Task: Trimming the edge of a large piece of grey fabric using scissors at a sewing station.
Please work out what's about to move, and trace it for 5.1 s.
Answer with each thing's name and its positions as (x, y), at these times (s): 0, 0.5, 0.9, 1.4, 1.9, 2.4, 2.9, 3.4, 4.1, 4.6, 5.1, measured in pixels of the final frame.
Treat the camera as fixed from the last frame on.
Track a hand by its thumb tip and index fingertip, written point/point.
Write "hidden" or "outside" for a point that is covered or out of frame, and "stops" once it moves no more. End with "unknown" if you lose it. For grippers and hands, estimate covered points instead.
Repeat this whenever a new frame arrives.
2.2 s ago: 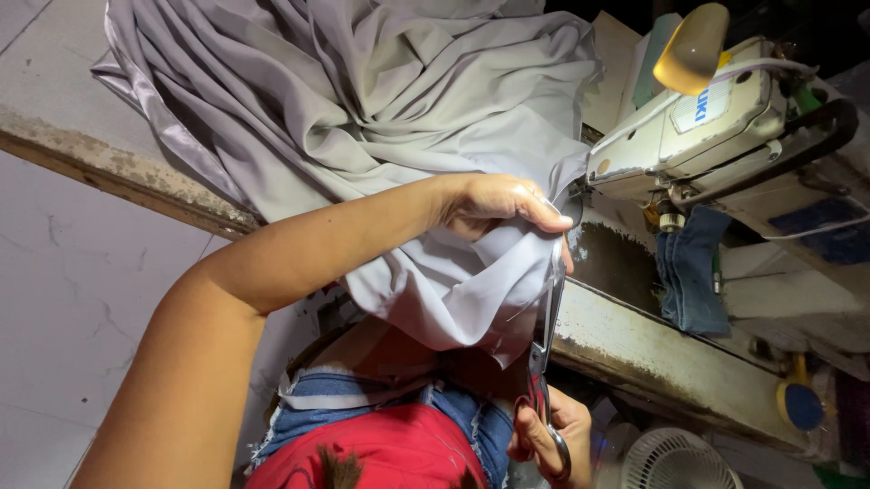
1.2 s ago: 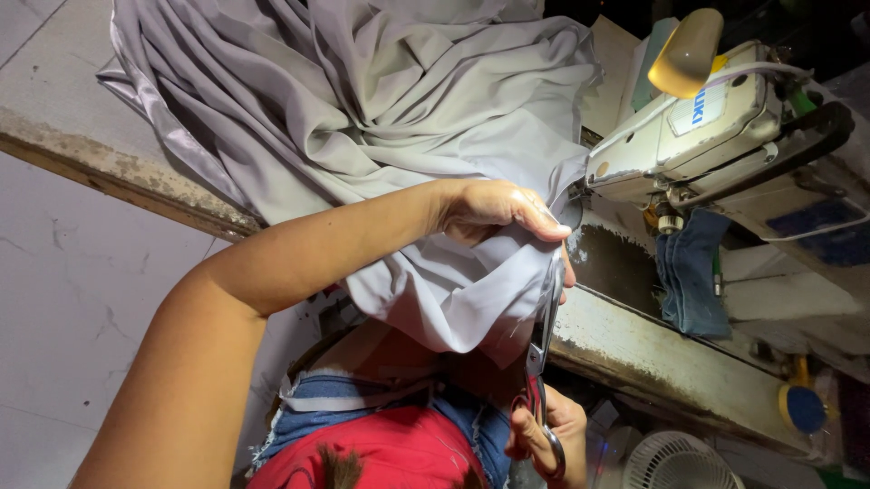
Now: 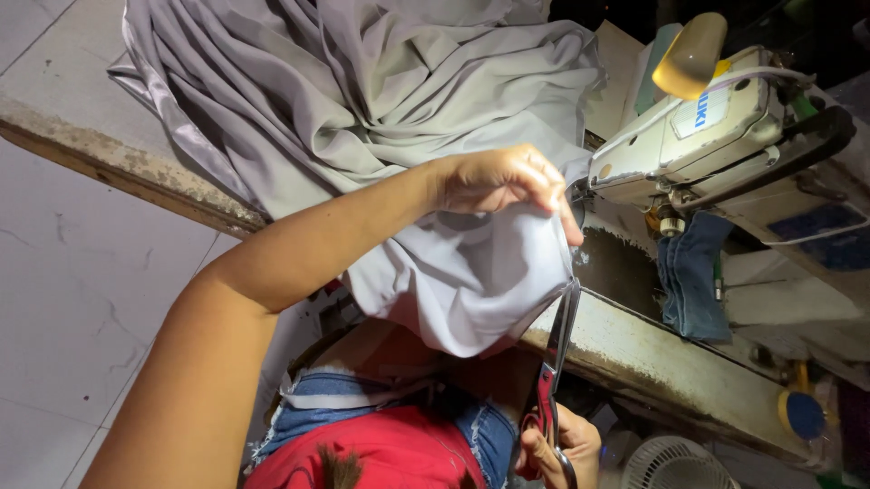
metal scissors with red handle: (551, 374) (544, 369) (543, 361) (542, 358) (541, 356) (539, 355) (537, 348) (537, 354) (551, 373) (552, 367) (552, 359)
left hand: (551, 213)/(532, 206) (561, 221)/(575, 235) (569, 202)/(572, 261) (565, 213)/(571, 249) (563, 220)/(564, 250) (568, 228)/(569, 282) (567, 237)/(572, 292) (562, 249)/(565, 280) (544, 252)/(518, 206) (562, 222)/(576, 258) (557, 217)/(581, 219)
right hand: (522, 430)/(525, 445) (518, 417)/(524, 435) (522, 418)/(522, 437) (523, 412)/(523, 435) (521, 409)/(522, 428) (517, 409)/(522, 428) (521, 402)/(523, 422) (511, 403)/(522, 418) (518, 431)/(525, 448) (524, 426)/(534, 443) (531, 420)/(535, 434)

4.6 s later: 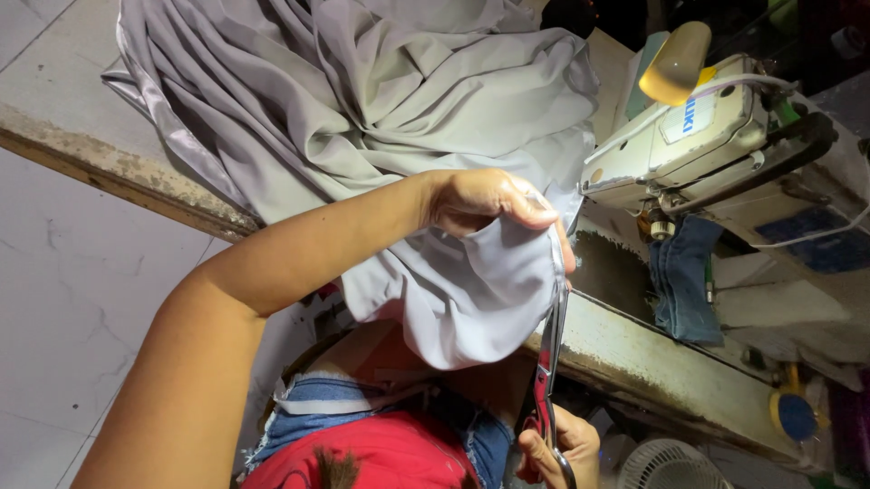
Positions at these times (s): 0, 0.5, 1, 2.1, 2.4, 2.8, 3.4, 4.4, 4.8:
metal scissors with red handle: (546, 371) (546, 363) (543, 362) (538, 358) (537, 355) (535, 353) (538, 368) (546, 361) (543, 358)
left hand: (554, 227)/(569, 263) (550, 222)/(574, 224) (548, 230)/(572, 236) (557, 236)/(550, 268) (561, 239)/(553, 279) (550, 241)/(566, 256) (541, 264)/(519, 253) (563, 223)/(561, 270) (566, 220)/(559, 276)

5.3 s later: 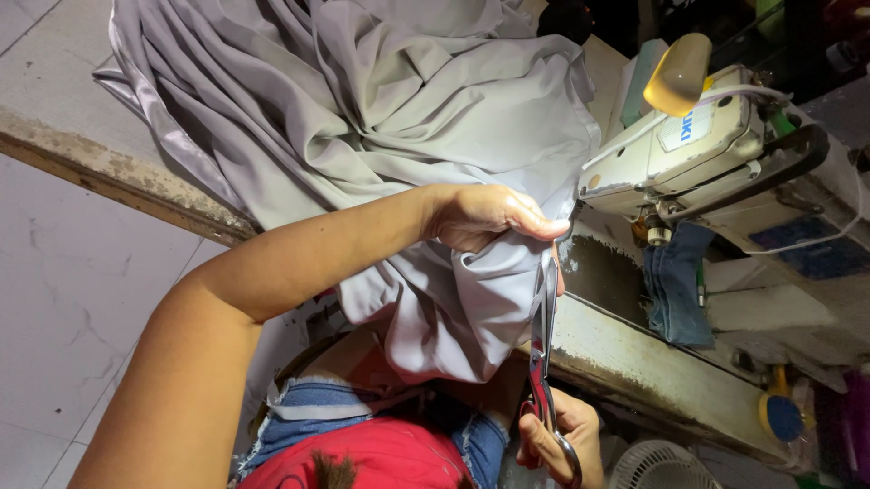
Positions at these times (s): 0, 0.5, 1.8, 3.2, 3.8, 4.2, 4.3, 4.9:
metal scissors with red handle: (540, 357) (537, 356) (553, 358) (541, 357) (537, 355) (536, 353) (536, 351) (550, 373)
left hand: (564, 233)/(559, 281) (565, 234)/(558, 292) (560, 245)/(563, 234) (569, 219)/(558, 276) (569, 221)/(561, 285) (570, 229)/(561, 289) (570, 232)/(562, 291) (555, 221)/(527, 220)
right hand: (522, 414)/(528, 435) (517, 415)/(525, 433) (525, 404)/(535, 416) (524, 414)/(528, 432) (516, 409)/(525, 428) (520, 400)/(525, 424) (516, 400)/(524, 424) (522, 433)/(532, 442)

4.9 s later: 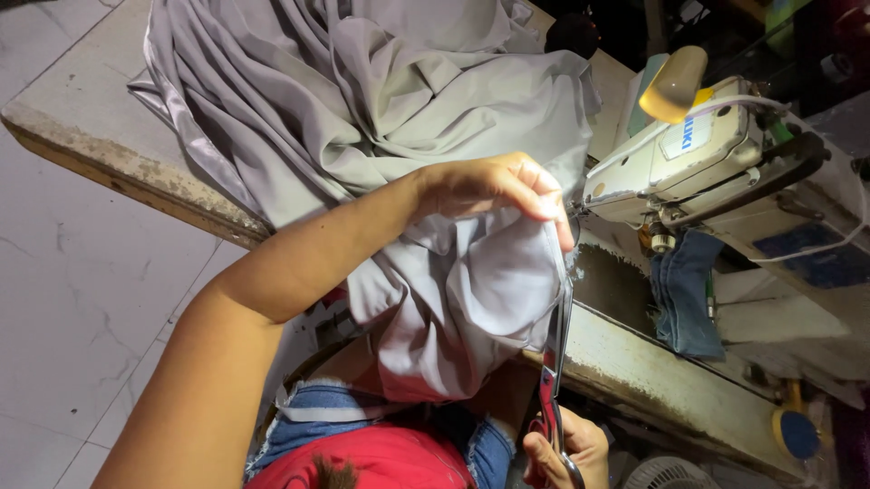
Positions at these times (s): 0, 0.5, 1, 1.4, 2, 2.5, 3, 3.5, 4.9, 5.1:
metal scissors with red handle: (551, 376) (549, 368) (547, 361) (546, 360) (544, 355) (540, 353) (541, 358) (574, 382) (549, 363) (547, 361)
left hand: (551, 221)/(525, 221) (559, 222)/(568, 246) (566, 208)/(566, 263) (568, 212)/(563, 267) (569, 223)/(562, 272) (566, 224)/(571, 279) (558, 231)/(537, 233) (538, 245)/(527, 246) (569, 212)/(566, 277) (562, 220)/(563, 242)
right hand: (522, 435)/(533, 445) (525, 423)/(531, 440) (529, 412)/(533, 432) (523, 410)/(532, 433) (521, 402)/(528, 424) (520, 396)/(521, 420) (517, 410)/(526, 431) (539, 441)/(548, 463) (526, 419)/(535, 434) (528, 412)/(535, 427)

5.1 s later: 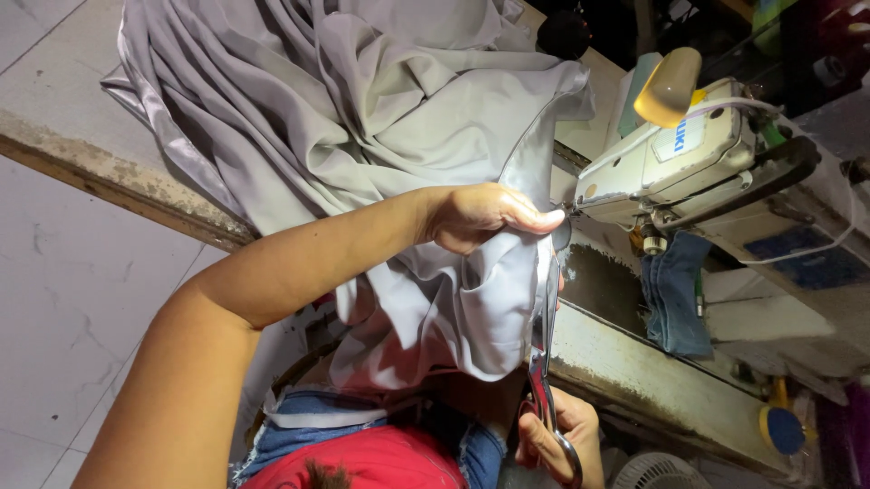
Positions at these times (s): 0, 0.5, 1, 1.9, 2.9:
left hand: (556, 223)/(556, 245) (565, 226)/(563, 294) (559, 240)/(555, 306) (542, 230)/(543, 218) (556, 216)/(556, 274)
right hand: (521, 416)/(527, 430) (512, 413)/(524, 431) (512, 411)/(519, 433) (514, 430)/(525, 452) (513, 426)/(524, 443)

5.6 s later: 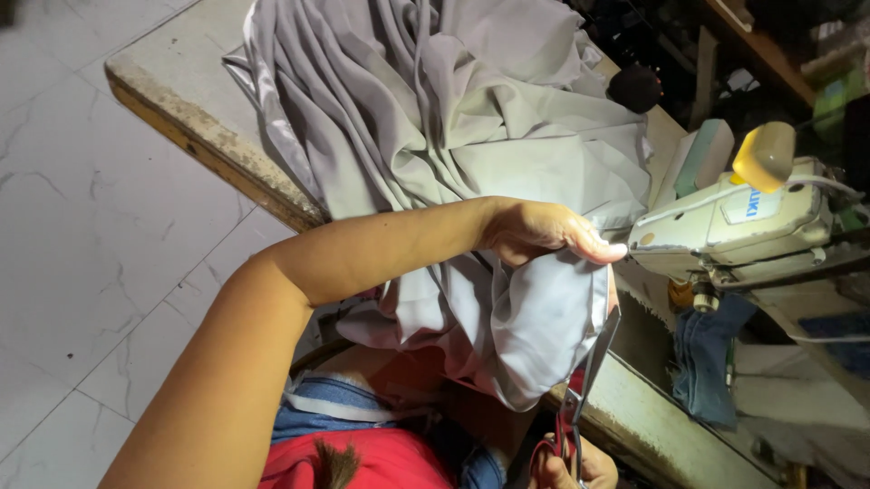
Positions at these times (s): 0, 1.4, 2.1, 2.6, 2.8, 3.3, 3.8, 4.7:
metal scissors with red handle: (572, 405) (566, 394) (596, 425) (568, 407) (567, 405) (567, 399) (568, 390) (562, 381)
left hand: (622, 254)/(611, 311) (620, 273)/(602, 325) (600, 251)/(581, 243) (616, 260)/(619, 294) (621, 250)/(619, 299) (621, 255)/(611, 312) (608, 265)/(617, 286) (621, 268)/(602, 337)
right hand: (543, 452)/(535, 471) (541, 437)/(538, 455) outside/(562, 464) (538, 457)/(539, 487) (541, 460)/(540, 470) (542, 449)/(540, 465) (549, 440)/(542, 465) (543, 430)/(540, 453)

